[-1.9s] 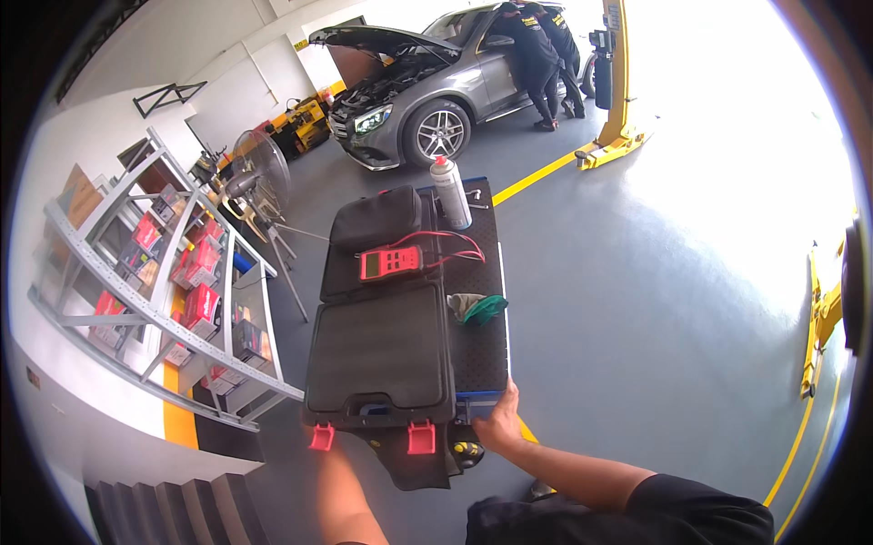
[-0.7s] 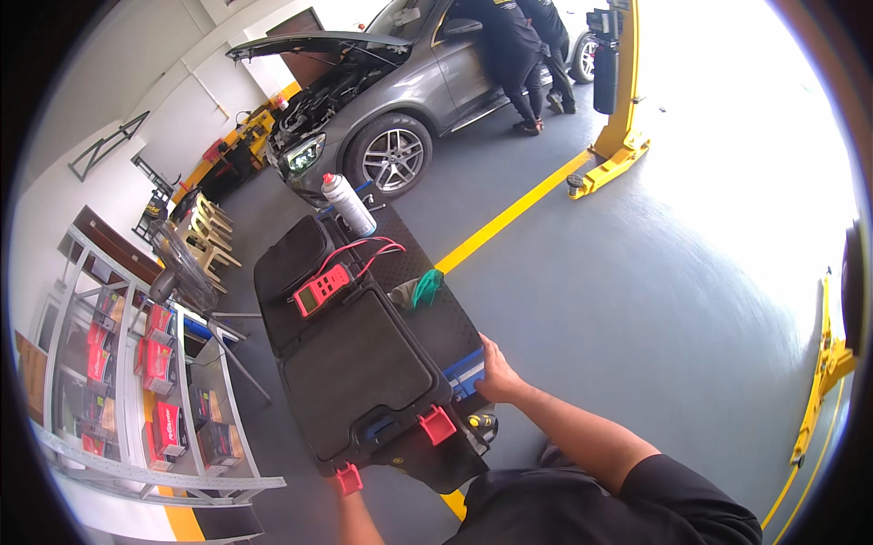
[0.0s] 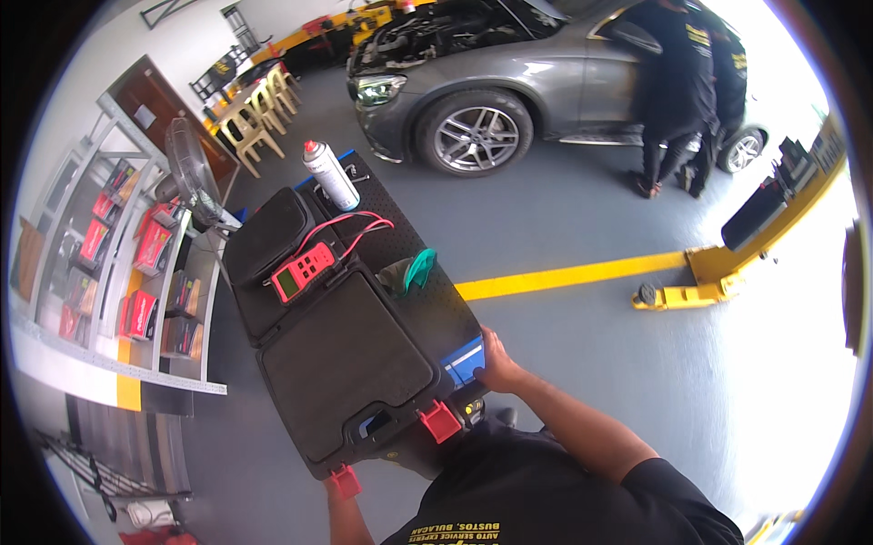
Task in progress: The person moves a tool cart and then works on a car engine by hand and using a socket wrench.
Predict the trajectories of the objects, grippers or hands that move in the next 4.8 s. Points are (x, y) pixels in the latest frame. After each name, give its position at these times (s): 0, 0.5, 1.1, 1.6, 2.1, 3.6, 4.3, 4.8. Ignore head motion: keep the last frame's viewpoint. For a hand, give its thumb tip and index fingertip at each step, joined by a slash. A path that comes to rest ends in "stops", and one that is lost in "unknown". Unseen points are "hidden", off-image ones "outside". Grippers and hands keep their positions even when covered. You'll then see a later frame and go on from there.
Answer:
blue tool cart with black top: (366, 311) (381, 275) (372, 265) (370, 291) (374, 290) (331, 255) stops
left hand: (316, 440)/(320, 434) (379, 483)/(372, 491) (499, 263)/(498, 261) (495, 255)/(498, 256) (494, 251)/(498, 251) (357, 143)/(347, 133) (306, 166)/(299, 172) (276, 171)/(269, 174)
right hand: (477, 368)/(480, 319) (476, 314)/(470, 269) (472, 211)/(459, 219) (438, 249)/(435, 263) (448, 236)/(449, 246) (407, 139)/(408, 145) (274, 179)/(272, 186) (247, 230)/(221, 253)

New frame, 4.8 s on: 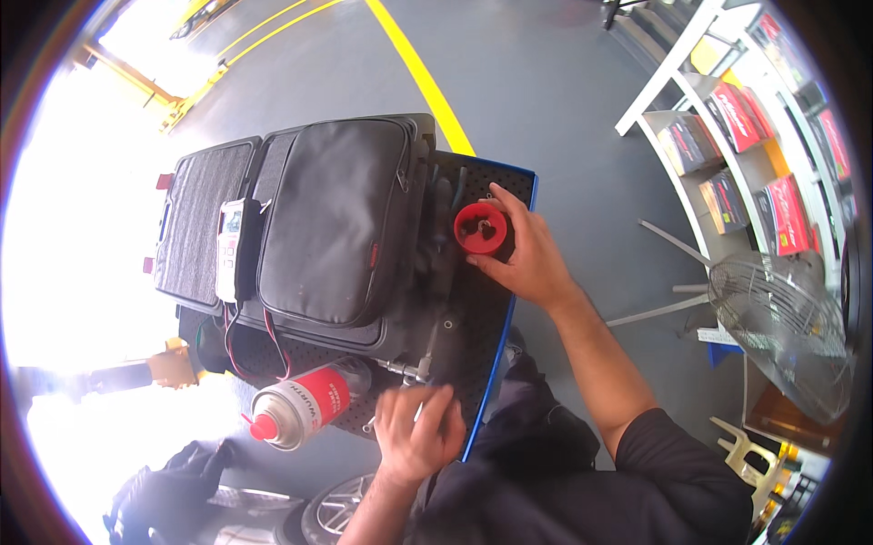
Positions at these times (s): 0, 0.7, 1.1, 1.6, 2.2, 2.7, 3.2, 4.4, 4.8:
red plastic cup: (480, 228) (506, 248) (496, 243) (484, 239) (484, 239) (484, 239) (484, 239) hidden hidden
slim silver wrench: (419, 385) (419, 385) (419, 385) (419, 385) (378, 412) (415, 432) hidden outside outside
small metal bolt: hidden hidden hidden hidden (417, 471) (386, 467) hidden hidden hidden
left hand: (446, 402)/(445, 389) (485, 251)/(483, 248) (490, 244)/(484, 243) (512, 353)/(503, 354) (423, 475)/(409, 470) (381, 471)/(381, 467) (392, 479)/(396, 471) outside outside
right hand: (477, 262)/(498, 188) (499, 276)/(496, 197) (501, 273)/(492, 206) (506, 256)/(490, 192) (395, 411)/(394, 404) (433, 424)/(428, 419) (493, 435)/(504, 413) outside outside

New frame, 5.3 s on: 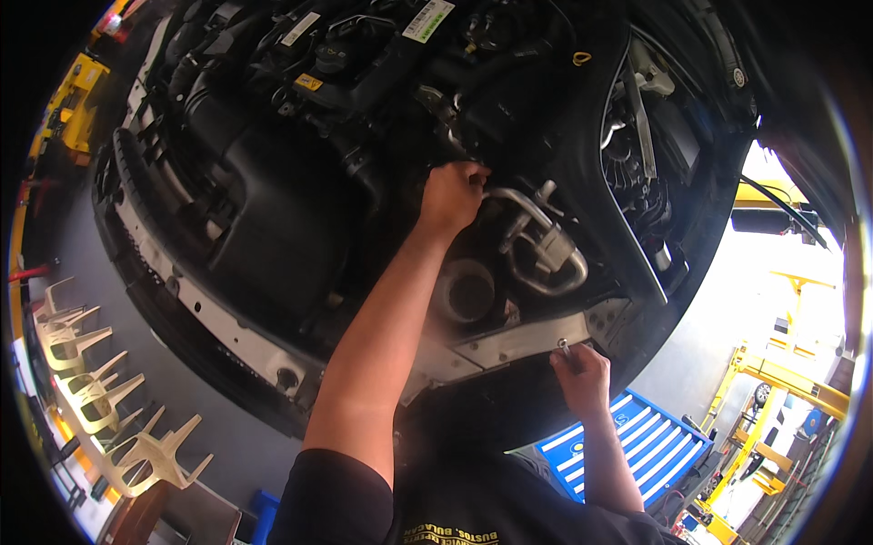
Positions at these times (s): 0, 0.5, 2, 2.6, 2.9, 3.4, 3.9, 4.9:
slim silver wrench: (567, 353) (554, 314) (556, 328) stops
left hand: (483, 175)/(490, 169) (481, 187)/(486, 187) (492, 184)/(489, 198) (502, 195)/(506, 208) (506, 198)/(510, 208) (525, 194)/(518, 197) (530, 185)/(524, 187) (529, 182)/(515, 178)
right hand: (559, 356)/(567, 352) (541, 318)/(549, 314) (542, 334)/(549, 329) stops

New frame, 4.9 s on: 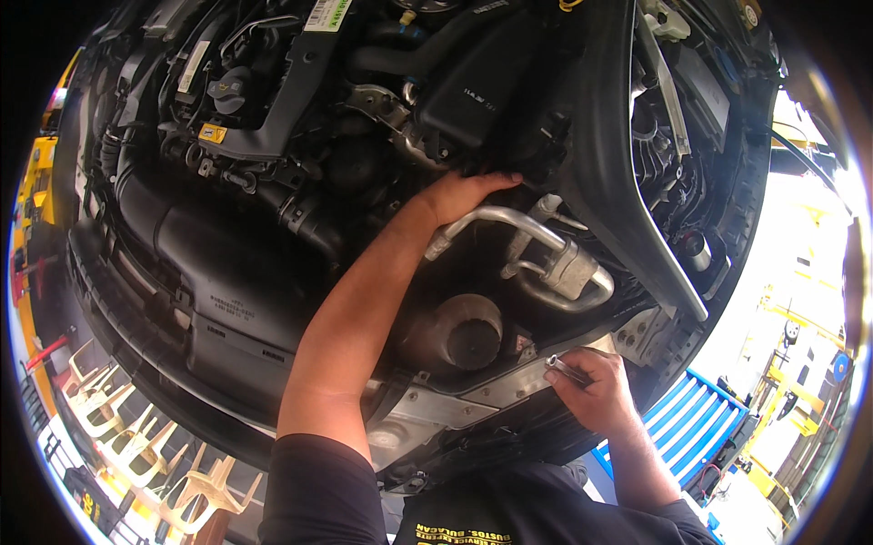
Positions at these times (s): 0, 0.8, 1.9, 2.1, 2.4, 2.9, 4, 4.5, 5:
slim silver wrench: (567, 369) (568, 370) (563, 376) (555, 375) (560, 376) (562, 374) (563, 373) (591, 369) (703, 259)
left hand: (521, 181)/(502, 168) (517, 185)/(505, 173) (515, 187)/(519, 178) (521, 189)/(510, 174) (521, 190)/(510, 177) (522, 184)/(510, 163) (508, 190)/(517, 174) (511, 188)/(509, 161) (507, 181)/(502, 158)
right hand: (552, 376)/(557, 367) (550, 377)/(556, 368) (546, 383)/(551, 374) (540, 384)/(546, 375) (543, 383)/(548, 375) (545, 381)/(551, 373) (547, 379)/(552, 371) (573, 374)/(582, 367) (689, 247)/(690, 244)

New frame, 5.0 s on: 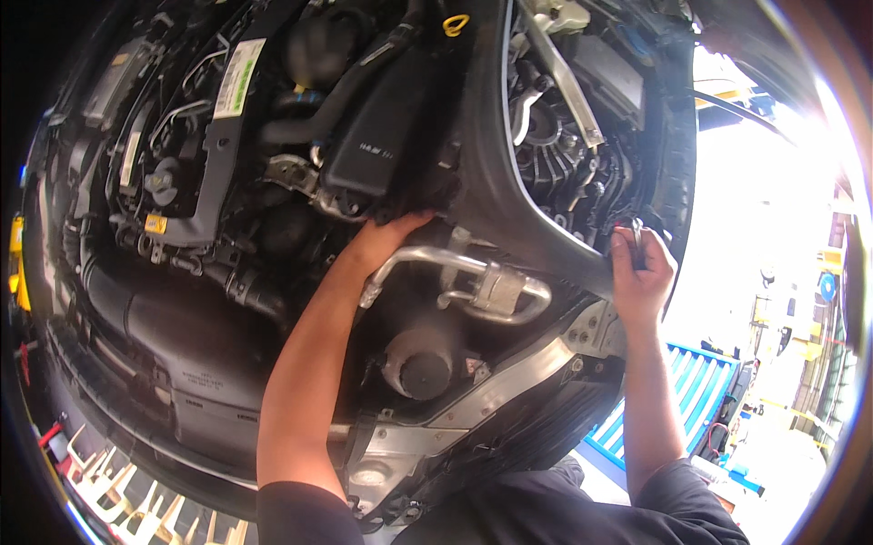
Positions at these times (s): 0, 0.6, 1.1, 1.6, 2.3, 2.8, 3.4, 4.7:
slim silver wrench: (637, 243) (616, 254) (620, 249) (626, 243) (621, 241) (620, 302) (497, 355) (496, 350)
left hand: (428, 216)/(423, 193) (418, 217)/(412, 199) (424, 219)/(416, 198) (425, 221)/(423, 202) (421, 210)/(417, 196) (428, 220)/(424, 201) (438, 225)/(436, 200) (436, 217)/(450, 206)
right hand: (620, 235)/(621, 231) (607, 244)/(615, 250) (611, 237)/(616, 234) (615, 236)/(619, 224) (609, 231)/(617, 244) (604, 293)/(608, 291) (501, 349)/(513, 351) (501, 347)/(510, 345)

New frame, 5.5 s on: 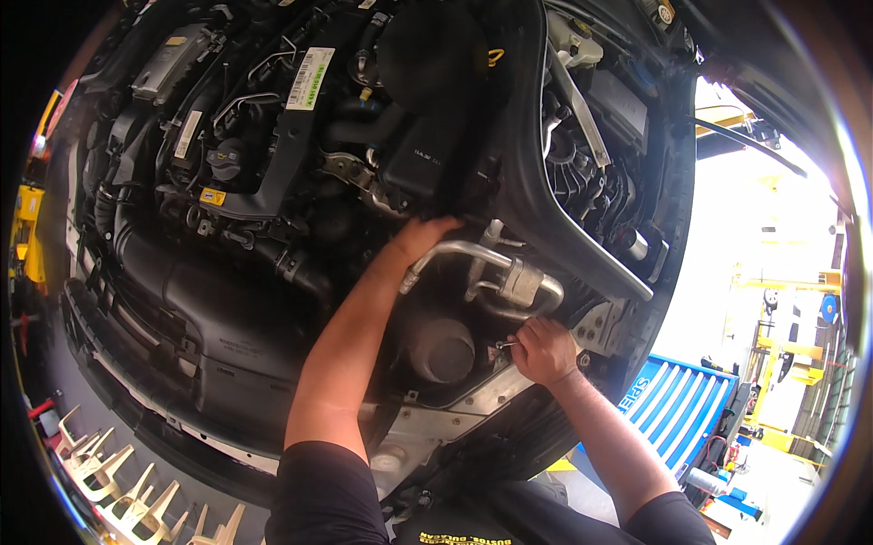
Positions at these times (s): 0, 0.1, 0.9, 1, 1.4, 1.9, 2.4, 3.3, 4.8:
left hand: (445, 236)/(460, 224) (442, 237)/(455, 225) (461, 222)/(462, 215) (457, 227)/(460, 219) (443, 235)/(455, 222) (456, 228)/(456, 214) (450, 230)/(454, 216) (443, 223)/(441, 210) (458, 225)/(464, 217)

